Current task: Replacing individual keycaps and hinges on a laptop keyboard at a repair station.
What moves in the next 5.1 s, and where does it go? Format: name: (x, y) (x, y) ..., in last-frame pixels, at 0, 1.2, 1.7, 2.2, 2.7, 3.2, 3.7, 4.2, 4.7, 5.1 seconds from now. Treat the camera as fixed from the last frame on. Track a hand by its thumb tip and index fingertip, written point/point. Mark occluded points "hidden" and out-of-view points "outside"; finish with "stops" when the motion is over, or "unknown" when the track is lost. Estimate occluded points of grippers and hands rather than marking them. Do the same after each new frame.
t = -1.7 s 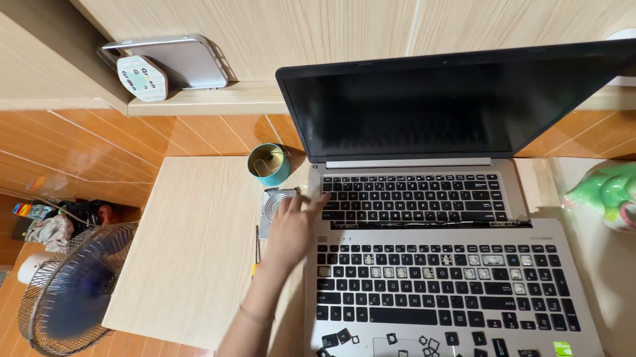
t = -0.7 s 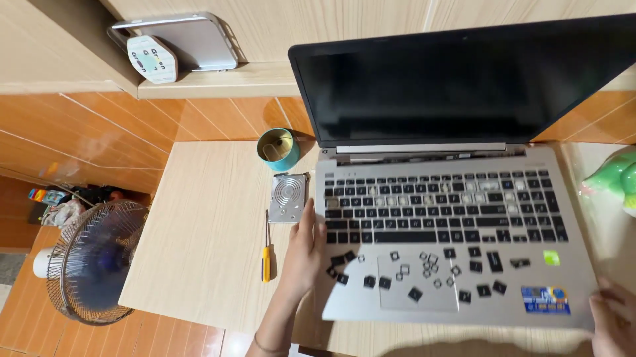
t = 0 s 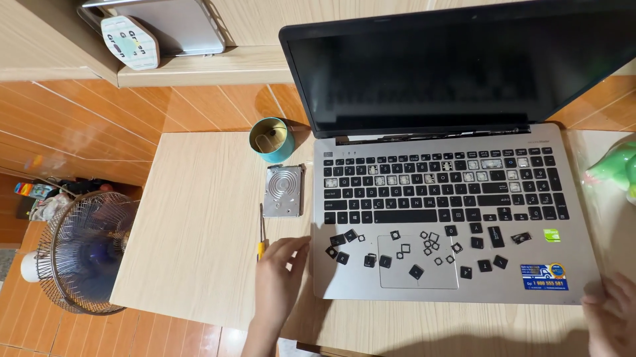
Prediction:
black square keycap: (338, 239) (425, 320) (455, 264) (502, 207) (551, 204) (572, 201) (590, 200) (595, 205) (511, 213) (549, 200)
wide black keycap: (521, 238) (521, 238) (521, 238) (521, 238) (521, 238) (521, 238) (521, 238) (508, 239) (496, 240) (488, 241)
left hand: (307, 248)/(307, 241) (402, 330)/(404, 319) (334, 241)/(333, 231) (324, 260)/(328, 243) (332, 260)/(330, 250) (343, 253)/(342, 242) (491, 267)/(498, 259) (513, 260)/(514, 249) (404, 235)/(406, 220) (483, 240)/(490, 241)
right hand: (584, 298)/(609, 284) (451, 329)/(451, 308) (460, 271)/(452, 256) (516, 205)/(510, 195) (558, 209)/(557, 213) (578, 206)/(572, 215) (594, 202)/(588, 216) (597, 204)/(591, 210) (518, 221)/(514, 212) (551, 210)/(553, 200)

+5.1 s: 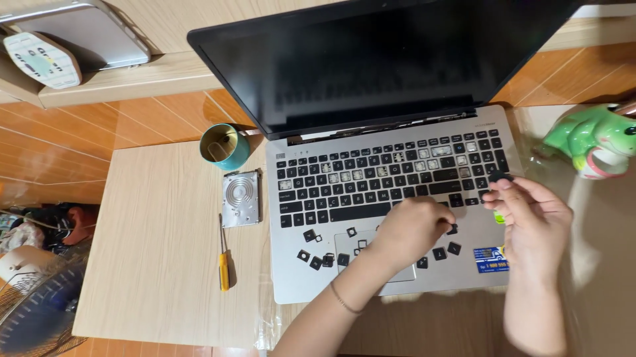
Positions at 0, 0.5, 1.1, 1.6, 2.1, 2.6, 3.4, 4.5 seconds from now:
black square keycap: (500, 178) (487, 184) (472, 185) (460, 191) (443, 200) (447, 201) (440, 208) (405, 206)
black square keycap: (309, 235) (309, 235) (309, 235) (309, 235) (309, 235) (304, 237) hidden (395, 210)
left hand: (445, 224)/(451, 224) (356, 211)/(362, 196) (321, 269)/(323, 249) (332, 262)/(330, 249) (297, 239)/(298, 225) (289, 248)/(295, 235) (305, 272)/(307, 264) (389, 197)/(389, 193)
right hand: (508, 187)/(509, 177) (492, 191)/(494, 186) (479, 192)/(479, 183) (468, 200)/(468, 184) (448, 213)/(451, 190) (453, 214)/(455, 194) (447, 221)/(448, 198) (409, 230)/(416, 199)

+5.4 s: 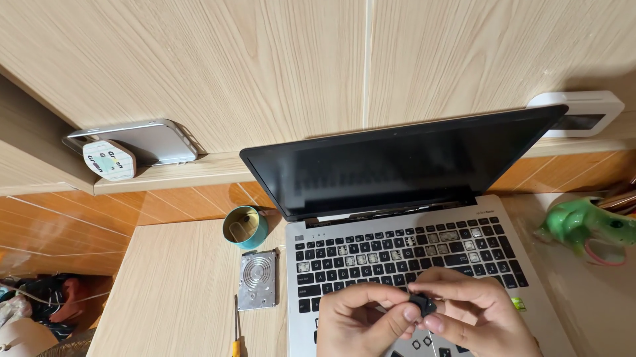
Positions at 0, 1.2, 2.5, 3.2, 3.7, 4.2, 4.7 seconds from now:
black square keycap: (423, 302) (425, 313) (421, 308) (423, 297) (419, 285) (419, 283) (407, 282)
black square keycap: (417, 308) (417, 318) hidden hidden hidden (407, 309) (403, 290)
left hand: (410, 309)/(409, 299) (413, 325)/(407, 315) (412, 314)/(402, 309) (411, 308)/(408, 297) (413, 299)/(403, 294) (393, 307)/(393, 296) (398, 298)/(393, 287)
right hand: (427, 326)/(410, 292) (437, 326)/(426, 305) (428, 319)/(429, 312) (433, 309)/(433, 297) (427, 296)/(431, 286) (429, 287)/(426, 267) (429, 289)/(420, 274)

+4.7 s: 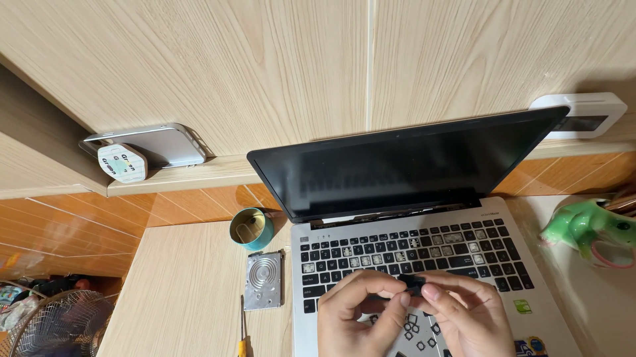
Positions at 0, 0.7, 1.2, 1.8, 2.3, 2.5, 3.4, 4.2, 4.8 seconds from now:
black square keycap: (413, 283) (411, 285) (414, 295) (413, 298) (413, 299) (413, 300) (422, 298) (430, 287) (426, 299)
black square keycap: (409, 291) (411, 294) hidden hidden hidden hidden hidden hidden (420, 303)
left hand: (405, 298)/(400, 287) (403, 299)/(395, 291) (398, 300)/(390, 292) (400, 303)/(391, 301) (401, 304)/(391, 304) (401, 305)/(391, 303) (411, 308)/(399, 299) (424, 297)/(424, 287) (418, 301)/(410, 295)
right hand: (435, 290)/(426, 275) (434, 291)/(426, 282) (435, 301)/(425, 290) (432, 306)/(423, 292) (436, 305)/(423, 292) (435, 307)/(424, 293) (431, 306)/(432, 292) (436, 301)/(445, 296) (431, 315)/(443, 304)

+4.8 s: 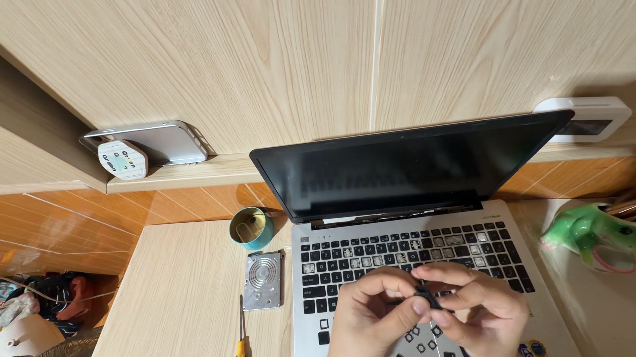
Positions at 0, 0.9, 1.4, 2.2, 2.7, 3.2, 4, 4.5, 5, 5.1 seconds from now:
black square keycap: (428, 297) (448, 315) (441, 324) (438, 326) (438, 324) (449, 336) (460, 344) (467, 349) (436, 336) (437, 334)
black square keycap: (422, 301) (433, 327) (434, 328) (431, 328) (432, 327) (435, 336) (430, 348) (431, 345) (428, 338) (429, 336)
left hand: (420, 300)/(413, 294) (425, 331)/(419, 322) (429, 332)/(423, 322) (425, 330)/(418, 319) (428, 327)/(419, 317) (422, 331)/(417, 322) (416, 345)/(414, 339) (418, 349)/(414, 334) (426, 339)/(417, 325) (427, 334)/(419, 322)
right hand: (433, 314)/(445, 302) (466, 338)/(447, 298) (456, 348)/(445, 309) (452, 347)/(442, 311) (454, 344)/(444, 308) (463, 350)/(450, 318) (500, 352)/(485, 354) (492, 346)/(462, 330) (454, 332)/(438, 322) (454, 327)/(436, 316)

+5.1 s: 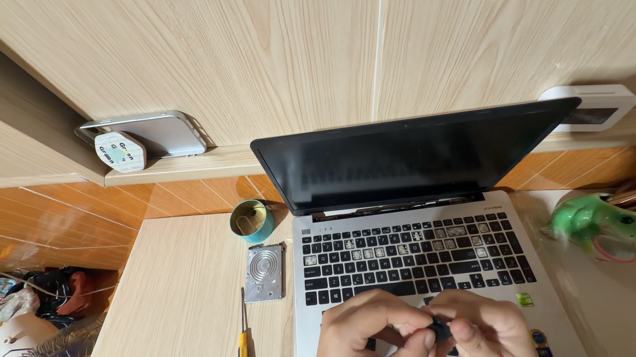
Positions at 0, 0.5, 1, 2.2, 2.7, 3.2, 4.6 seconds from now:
black square keycap: (440, 329) (429, 314) (433, 327) (442, 333) (444, 333) (443, 323) (447, 330)
black square keycap: (434, 333) (422, 317) hidden hidden hidden hidden hidden
left hand: (432, 331)/(424, 319) (415, 314)/(414, 305) (429, 323)/(414, 321) (432, 334)/(419, 327) (435, 330)/(422, 325) (436, 328)/(422, 317) (438, 333)/(432, 315)
right hand: (458, 323)/(439, 311) (441, 326)/(422, 309) (447, 340)/(457, 340) (454, 348)/(446, 313) (456, 348)/(446, 319) (453, 336)/(453, 321) (454, 337)/(459, 328)

